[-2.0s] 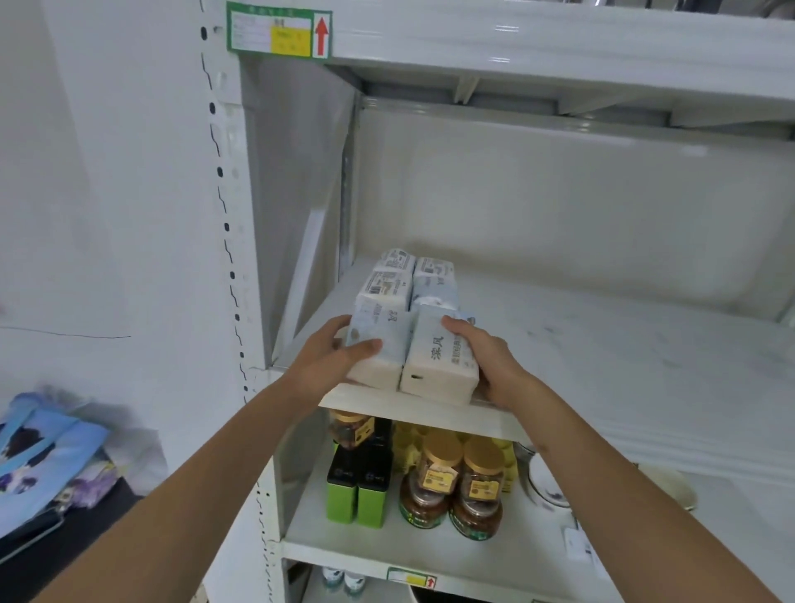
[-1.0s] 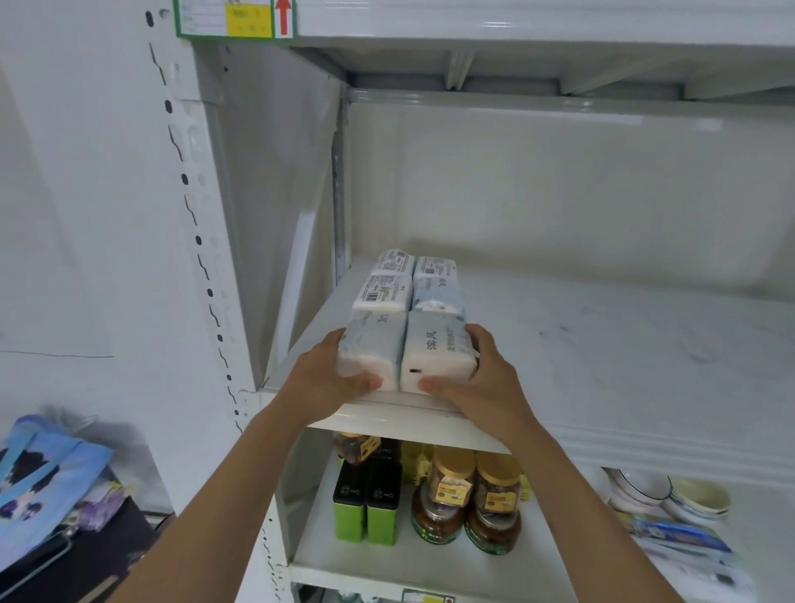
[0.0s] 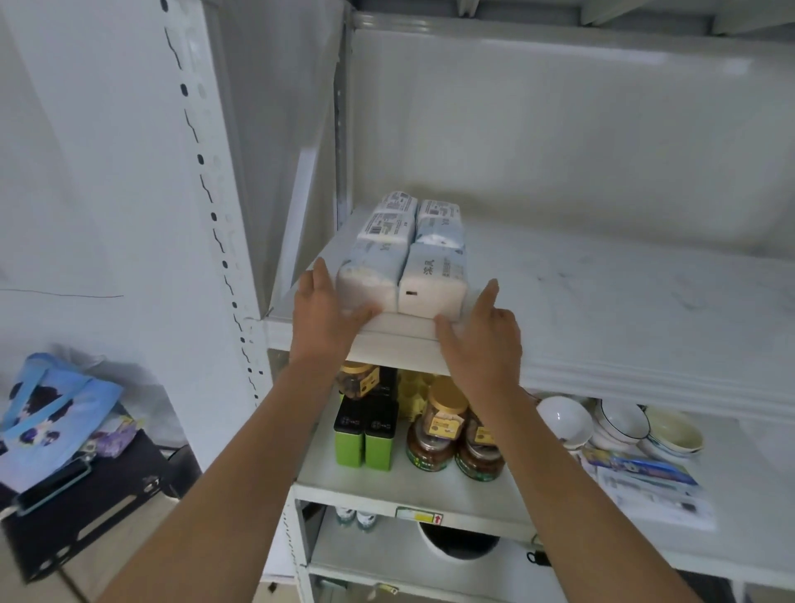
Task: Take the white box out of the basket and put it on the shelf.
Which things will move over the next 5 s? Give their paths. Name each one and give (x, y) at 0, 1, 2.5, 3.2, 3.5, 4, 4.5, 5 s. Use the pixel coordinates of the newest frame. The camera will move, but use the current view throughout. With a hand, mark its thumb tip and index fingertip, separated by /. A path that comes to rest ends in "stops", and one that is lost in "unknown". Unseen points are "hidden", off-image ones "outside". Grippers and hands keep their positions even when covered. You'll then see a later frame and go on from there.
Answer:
small white and orange tissue pack: hidden outside outside outside outside outside (342, 591) (343, 538)
small white tissue pack with barcode: hidden outside outside outside outside outside (399, 583) (420, 521)
left hand: (377, 307)/(320, 264) outside outside outside outside outside outside/(347, 601) (378, 574)/(346, 542)
right hand: (440, 314)/(497, 283) outside outside outside outside outside (382, 588)/(385, 596) (422, 528)/(400, 519)

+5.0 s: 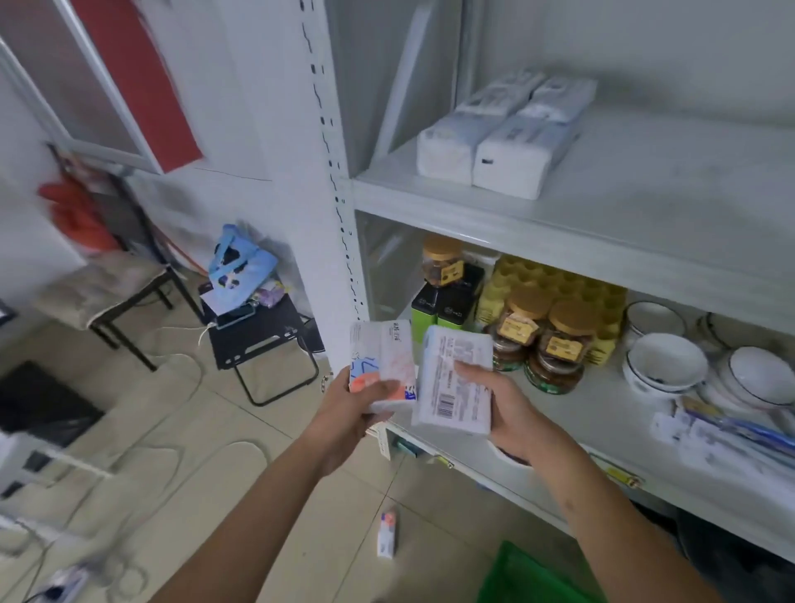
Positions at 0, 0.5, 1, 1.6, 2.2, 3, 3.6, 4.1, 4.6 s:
small white and orange tissue pack: (383, 363) (561, 225) (626, 161) (641, 172) (624, 153) (615, 114) (617, 107) (612, 111) (612, 111)
small white tissue pack with barcode: (455, 379) (704, 248) (719, 194) (706, 190) (705, 161) (679, 118) stops
left hand: (401, 391)/(388, 371) (600, 265)/(583, 242) (661, 169)/(637, 144) (644, 150)/(622, 146) (639, 203)/(643, 159) (650, 159)/(628, 117) (648, 149)/(625, 110) (675, 156)/(662, 93) (646, 197)/(613, 171)
right hand: (446, 373)/(434, 367) (729, 222)/(680, 218) (752, 152)/(738, 179) (720, 165)/(765, 155) (669, 208)/(702, 145) (648, 170)/(673, 114) (631, 165)/(665, 109) (667, 173)/(702, 126) (725, 191)/(717, 208)

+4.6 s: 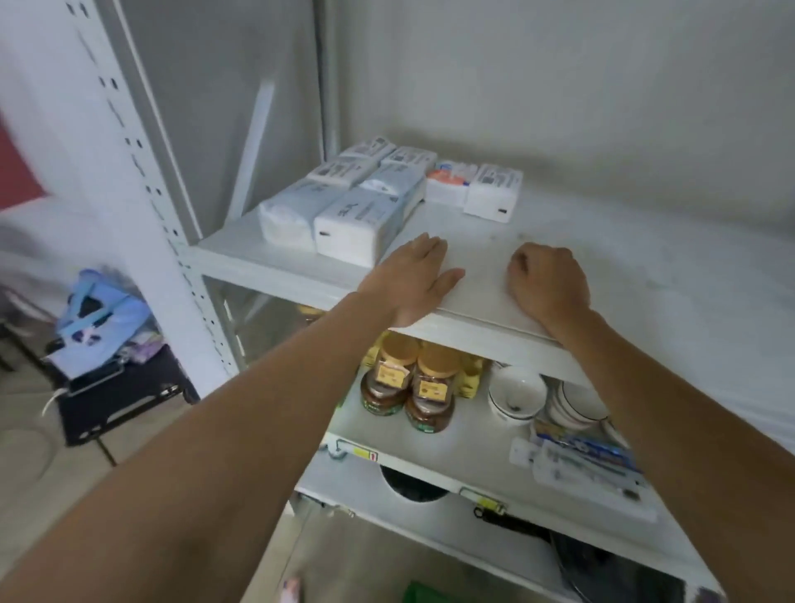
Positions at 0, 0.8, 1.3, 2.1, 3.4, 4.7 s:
small white and orange tissue pack: (291, 591) (291, 591) (291, 591) (291, 591) outside (194, 415)
small white and orange tissue pack: hidden outside outside outside outside (255, 418)
left hand: (457, 269)/(439, 242) (258, 482)/(257, 449) outside outside outside (172, 438)/(208, 419)
right hand: (521, 260)/(521, 271) (376, 581)/(383, 536) outside outside outside (221, 412)/(246, 405)

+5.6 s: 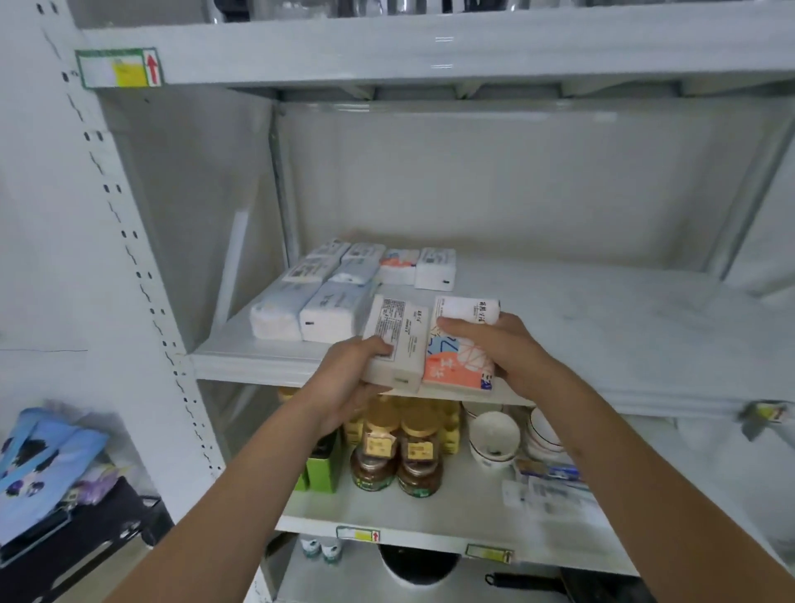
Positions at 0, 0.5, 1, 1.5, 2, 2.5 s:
small white and orange tissue pack: (396, 342) (403, 324) (399, 311) (386, 311) (388, 291) (391, 281)
small white and orange tissue pack: (461, 343) (454, 331) (450, 323) (440, 314) (429, 294) (429, 283)
left hand: (389, 351)/(396, 345) (396, 314)/(392, 307) (399, 305)/(390, 286) (404, 375)/(399, 323) (411, 336)/(400, 309) (412, 322)/(403, 303)
right hand: (437, 327)/(448, 325) (435, 305)/(450, 310) (462, 290)/(472, 309) (433, 362)/(439, 315) (438, 328)/(426, 293) (436, 317)/(423, 282)

